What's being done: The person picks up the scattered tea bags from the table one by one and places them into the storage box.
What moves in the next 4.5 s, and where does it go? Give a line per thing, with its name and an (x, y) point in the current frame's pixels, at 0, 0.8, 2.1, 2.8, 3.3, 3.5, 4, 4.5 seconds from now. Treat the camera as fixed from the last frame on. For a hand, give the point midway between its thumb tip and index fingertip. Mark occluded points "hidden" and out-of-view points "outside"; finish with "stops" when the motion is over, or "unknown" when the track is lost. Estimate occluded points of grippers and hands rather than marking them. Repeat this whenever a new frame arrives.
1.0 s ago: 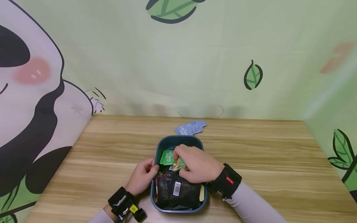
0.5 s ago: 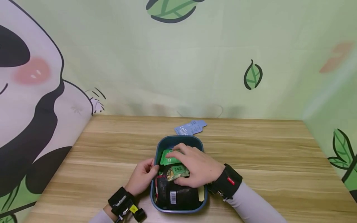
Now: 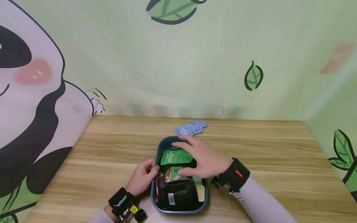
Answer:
light blue tea packet: (191, 129) (190, 129) (209, 138) (210, 139) (213, 141) (213, 141) (214, 138) (202, 146)
right hand: (174, 153) (191, 126) (208, 138) (206, 137) (211, 138) (212, 137) (211, 134) (201, 142)

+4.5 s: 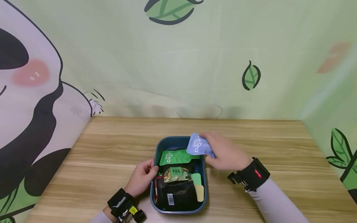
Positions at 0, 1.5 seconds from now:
light blue tea packet: (201, 146) (176, 164)
right hand: (199, 142) (179, 156)

